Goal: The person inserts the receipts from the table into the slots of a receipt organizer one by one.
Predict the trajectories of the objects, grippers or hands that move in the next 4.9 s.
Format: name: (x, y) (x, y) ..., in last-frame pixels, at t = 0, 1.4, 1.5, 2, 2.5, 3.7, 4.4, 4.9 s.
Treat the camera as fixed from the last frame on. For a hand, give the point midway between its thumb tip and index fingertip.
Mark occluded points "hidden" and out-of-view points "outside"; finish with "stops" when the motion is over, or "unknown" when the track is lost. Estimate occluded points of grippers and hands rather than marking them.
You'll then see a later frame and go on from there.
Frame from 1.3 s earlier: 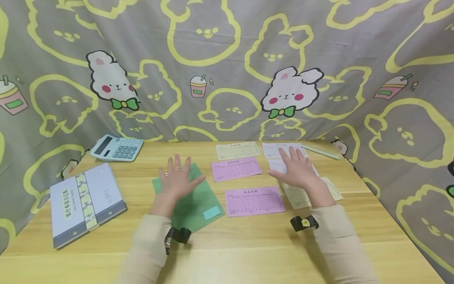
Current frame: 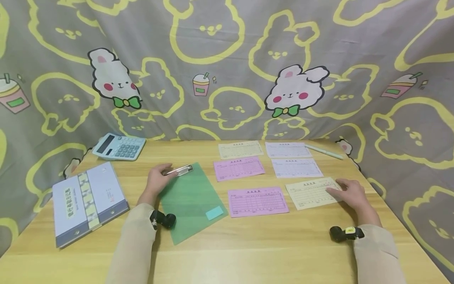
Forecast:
yellow receipt: (314, 192) (315, 190) (315, 190) (319, 192) (322, 193) (277, 163) (218, 179) (197, 186)
right hand: (336, 185) (337, 187) (337, 187) (341, 184) (348, 191) (305, 162) (243, 173) (220, 178)

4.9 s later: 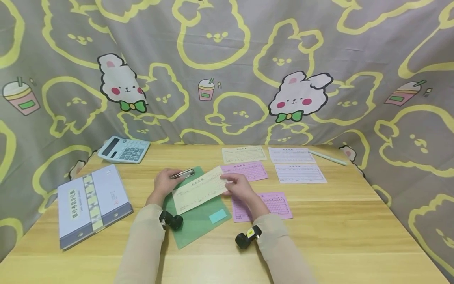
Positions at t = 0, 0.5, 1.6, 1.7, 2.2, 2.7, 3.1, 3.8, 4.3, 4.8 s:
yellow receipt: (201, 190) (190, 192) (188, 190) (188, 190) (189, 189) (188, 187) (188, 186) stops
right hand: (223, 183) (211, 186) (206, 186) (205, 186) (205, 186) (205, 184) (204, 183) (203, 180) stops

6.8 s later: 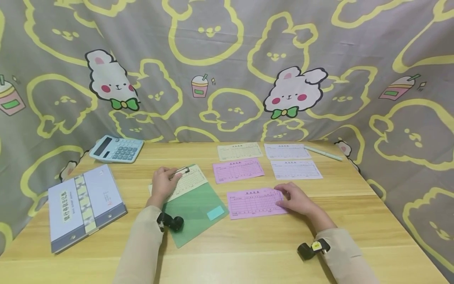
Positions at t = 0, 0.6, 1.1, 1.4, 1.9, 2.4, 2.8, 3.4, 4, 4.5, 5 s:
pink receipt: (257, 204) (257, 201) (259, 197) (258, 193) (238, 185) (214, 187) (197, 189) (190, 187) (187, 189) (185, 187) (182, 185)
right hand: (277, 198) (277, 193) (282, 195) (283, 189) (262, 179) (235, 180) (219, 181) (211, 182) (207, 186) (202, 187) (201, 184)

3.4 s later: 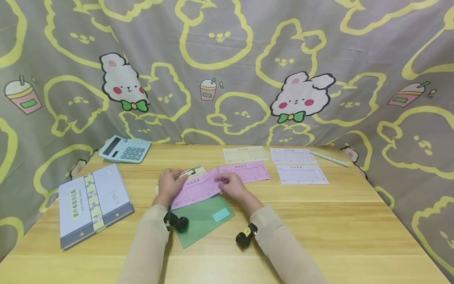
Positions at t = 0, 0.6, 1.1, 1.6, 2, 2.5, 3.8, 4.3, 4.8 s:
pink receipt: (196, 189) (193, 190) (191, 188) (188, 186) stops
right hand: (217, 185) (213, 188) (208, 189) (207, 186) (205, 182) (205, 182) (206, 182) (228, 173) (280, 166)

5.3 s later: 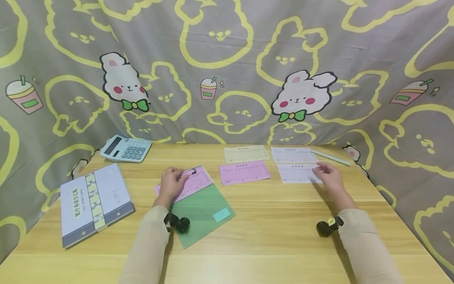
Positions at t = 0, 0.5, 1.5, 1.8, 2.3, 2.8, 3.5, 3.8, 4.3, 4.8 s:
white receipt: (300, 173) (300, 173) (303, 174) (304, 173) (305, 174) (307, 168) (259, 163) (231, 177) (210, 189) (197, 193)
right hand: (318, 167) (326, 173) (323, 174) (324, 173) (327, 177) (330, 172) (281, 167) (254, 177) (231, 185) (216, 187)

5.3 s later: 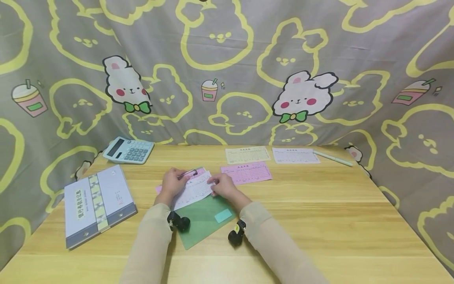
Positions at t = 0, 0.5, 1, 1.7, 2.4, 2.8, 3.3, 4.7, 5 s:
right hand: (209, 188) (207, 186) (208, 185) (208, 188) (204, 186) (204, 185) (203, 186) (266, 167) (265, 170)

